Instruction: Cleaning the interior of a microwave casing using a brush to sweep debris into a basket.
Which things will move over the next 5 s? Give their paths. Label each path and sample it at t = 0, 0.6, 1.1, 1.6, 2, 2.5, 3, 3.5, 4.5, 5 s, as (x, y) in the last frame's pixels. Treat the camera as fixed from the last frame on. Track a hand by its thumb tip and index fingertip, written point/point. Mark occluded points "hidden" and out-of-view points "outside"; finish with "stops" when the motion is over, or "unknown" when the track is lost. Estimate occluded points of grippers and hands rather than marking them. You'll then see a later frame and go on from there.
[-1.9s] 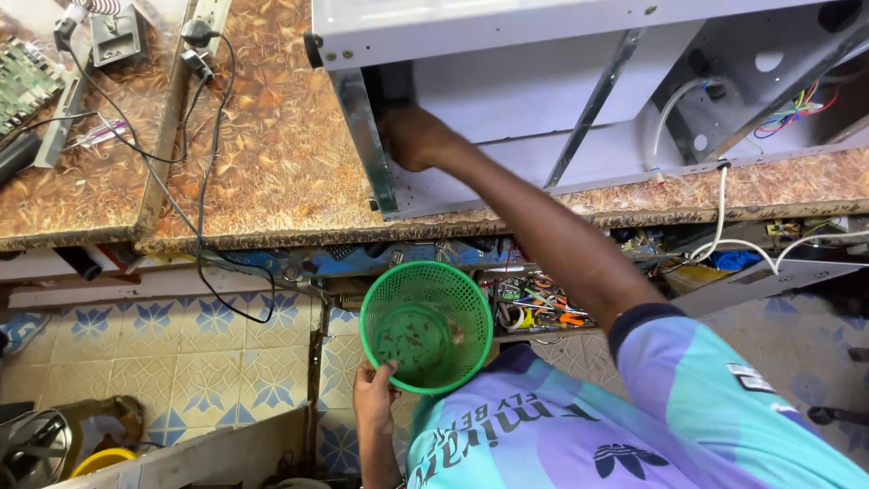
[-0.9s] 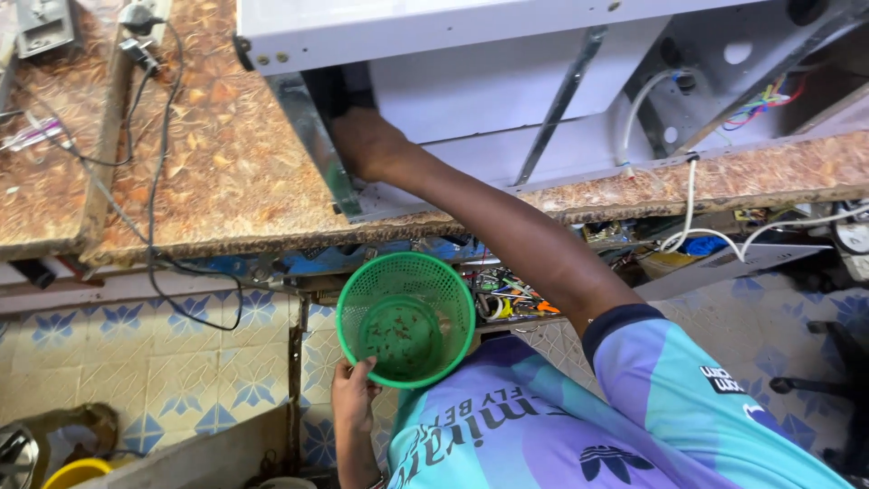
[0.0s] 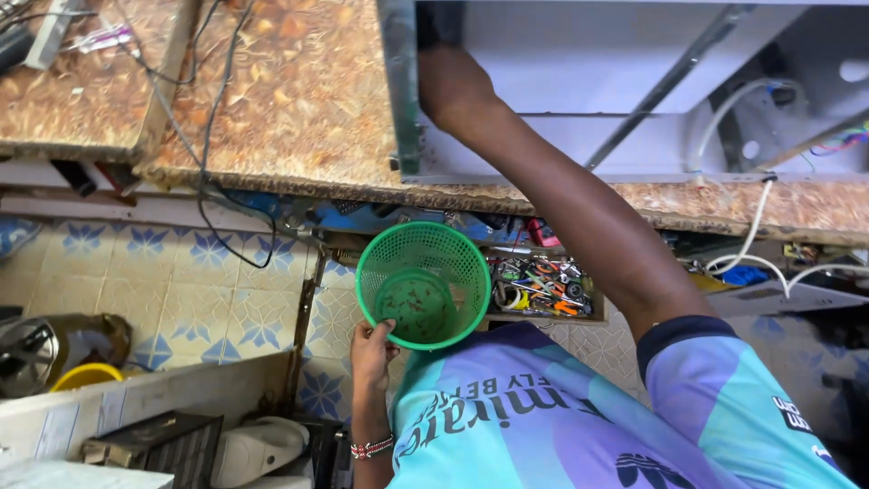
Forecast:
green plastic mesh basket: (422, 285) (423, 290) (421, 289) (428, 291) (435, 283) (420, 289) (435, 279) (444, 276) (482, 259) (478, 268)
red-handled paintbrush: hidden hidden hidden hidden hidden (439, 109) (481, 199) (499, 263) (532, 262) (539, 256)
left hand: (390, 323)/(379, 326) (388, 329)/(377, 332) (387, 327)/(375, 331) (391, 328)/(380, 329) (397, 322)/(386, 323) (385, 329)/(374, 333) (396, 316)/(386, 317) (402, 316)/(389, 313) (445, 286)/(436, 283) (450, 277)/(441, 281)
right hand: (425, 82)/(414, 90) (411, 87)/(409, 99) (400, 80)/(404, 93) (440, 81)/(436, 94) (406, 94)/(408, 101) (438, 85)/(450, 89) (534, 211)/(512, 192) (523, 275)/(515, 264) (551, 267)/(544, 259) (555, 259)/(546, 256)

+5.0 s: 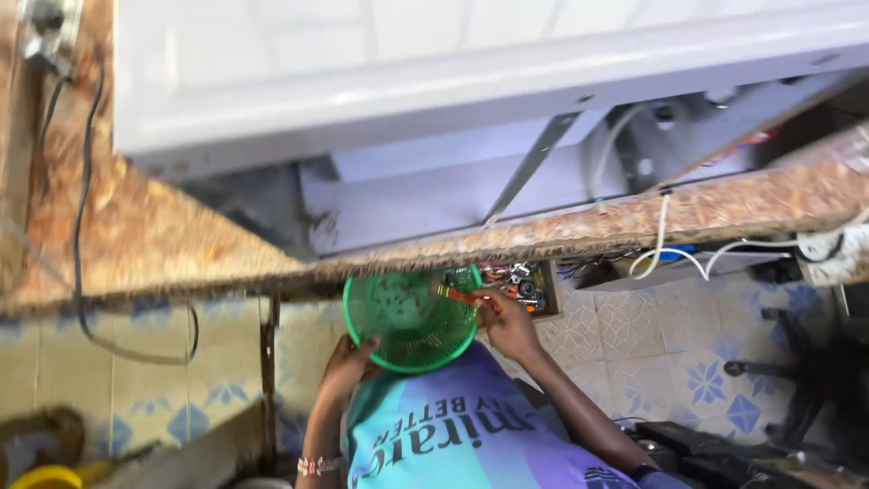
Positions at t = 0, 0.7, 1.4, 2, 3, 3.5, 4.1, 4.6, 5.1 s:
red-handled paintbrush: (463, 297) (442, 307) (433, 302) (418, 319) (433, 314) (459, 302) (442, 303) (427, 307) (417, 316)
left hand: (376, 338)/(371, 338) (360, 316)/(326, 302) (355, 315)/(322, 294) (383, 320)/(364, 280) (382, 306)/(385, 298) (386, 303)/(388, 297) (387, 306)/(393, 300) (386, 300)/(388, 289) (383, 295)/(383, 288)
right hand: (477, 300)/(471, 294) (464, 318)/(456, 308) (471, 303)/(457, 300) (445, 329)/(435, 316) (451, 312)/(436, 305) (488, 301)/(471, 294) (474, 311)/(453, 297) (455, 329)/(445, 311) (439, 339)/(425, 313)

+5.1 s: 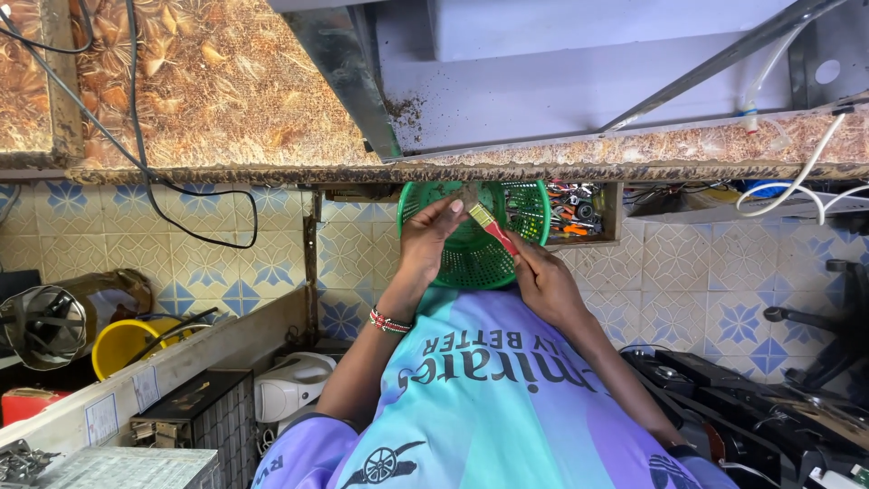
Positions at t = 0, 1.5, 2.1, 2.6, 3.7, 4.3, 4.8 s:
red-handled paintbrush: (496, 231) (511, 231) (513, 231) (515, 234) stops
left hand: (460, 204)/(457, 197) (457, 202)/(452, 191) (466, 204)/(470, 190) (478, 220)/(479, 192) (477, 217)/(481, 209) (470, 203)/(469, 197) (484, 212)/(492, 200)
right hand: (518, 258)/(505, 228) (537, 253)/(522, 235) (538, 255)/(530, 233) (537, 252)/(533, 232) (538, 256)/(533, 234) (536, 253)/(532, 237) (531, 255)/(530, 236)

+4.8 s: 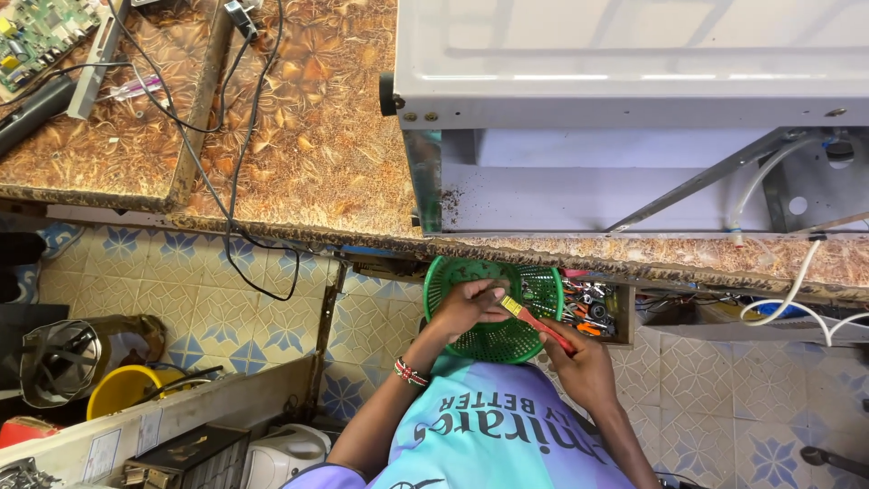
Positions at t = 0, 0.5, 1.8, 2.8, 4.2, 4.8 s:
left hand: (503, 292)/(510, 283) (490, 281)/(505, 283) (503, 287)/(508, 282) (486, 276)/(497, 289) (501, 284)/(506, 278) (501, 284)/(509, 280)
right hand: (543, 336)/(543, 320) (531, 345)/(533, 321) (538, 324)/(529, 312) stops

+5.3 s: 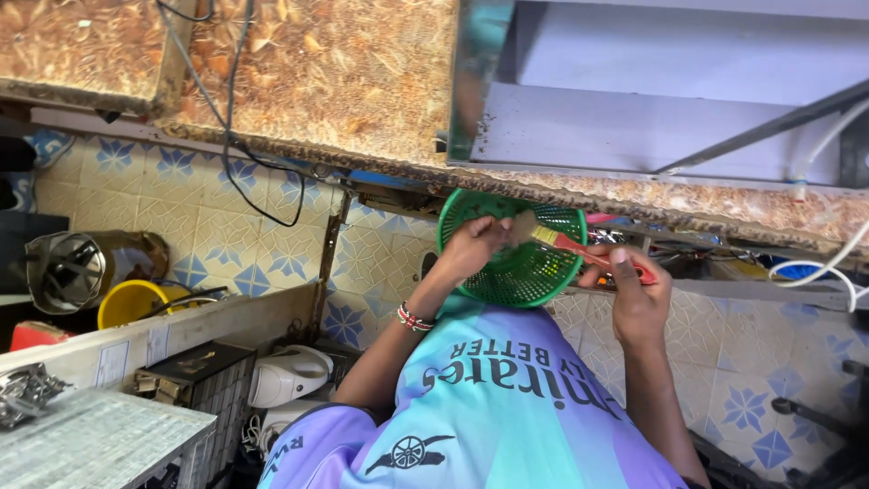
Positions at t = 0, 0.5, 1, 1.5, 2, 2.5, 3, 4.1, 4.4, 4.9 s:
red-handled paintbrush: (577, 249) (548, 261) (672, 103) (594, 160) (576, 192) (555, 200) (537, 198) (575, 228) (626, 244) (610, 208)
left hand: (505, 228)/(509, 234) (502, 234)/(515, 218) (490, 191)/(435, 108) (467, 173)/(438, 112) (466, 170)/(440, 116) (475, 180)/(453, 131) (470, 181)/(445, 124) (421, 145)/(422, 147) (478, 238)/(477, 229) (450, 191)/(426, 158)
right hand: (615, 251)/(590, 248) (564, 271)/(554, 262) (653, 183)/(674, 122) (650, 246)/(616, 204) (631, 277)/(604, 239) (603, 249)/(573, 226) (570, 236)/(543, 220) (624, 236)/(589, 234) (694, 260)/(659, 265) (661, 251)/(632, 223)

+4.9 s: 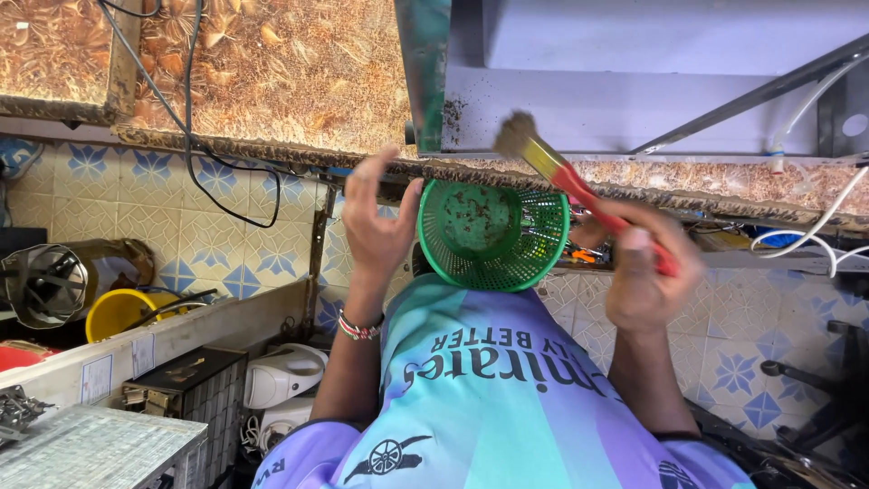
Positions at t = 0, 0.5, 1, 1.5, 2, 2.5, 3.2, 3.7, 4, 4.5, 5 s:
red-handled paintbrush: (581, 193) (465, 61) hidden hidden hidden hidden (448, 36) (451, 31) (461, 35) hidden hidden
left hand: (420, 183)/(393, 150) (438, 162)/(414, 108) (437, 155)/(411, 106) (434, 157)/(408, 107) (429, 151)/(416, 107) (433, 154)/(418, 111) (440, 158)/(410, 113) stops
right hand: (634, 235)/(605, 206) (466, 122)/(468, 73) (430, 71)/(438, 54) (414, 77)/(427, 71) (435, 90)/(446, 113) (440, 85)/(473, 41) (449, 81)/(447, 76) (445, 73)/(442, 43) (435, 86)/(432, 41) (459, 88)/(455, 29) (451, 91)/(449, 46)

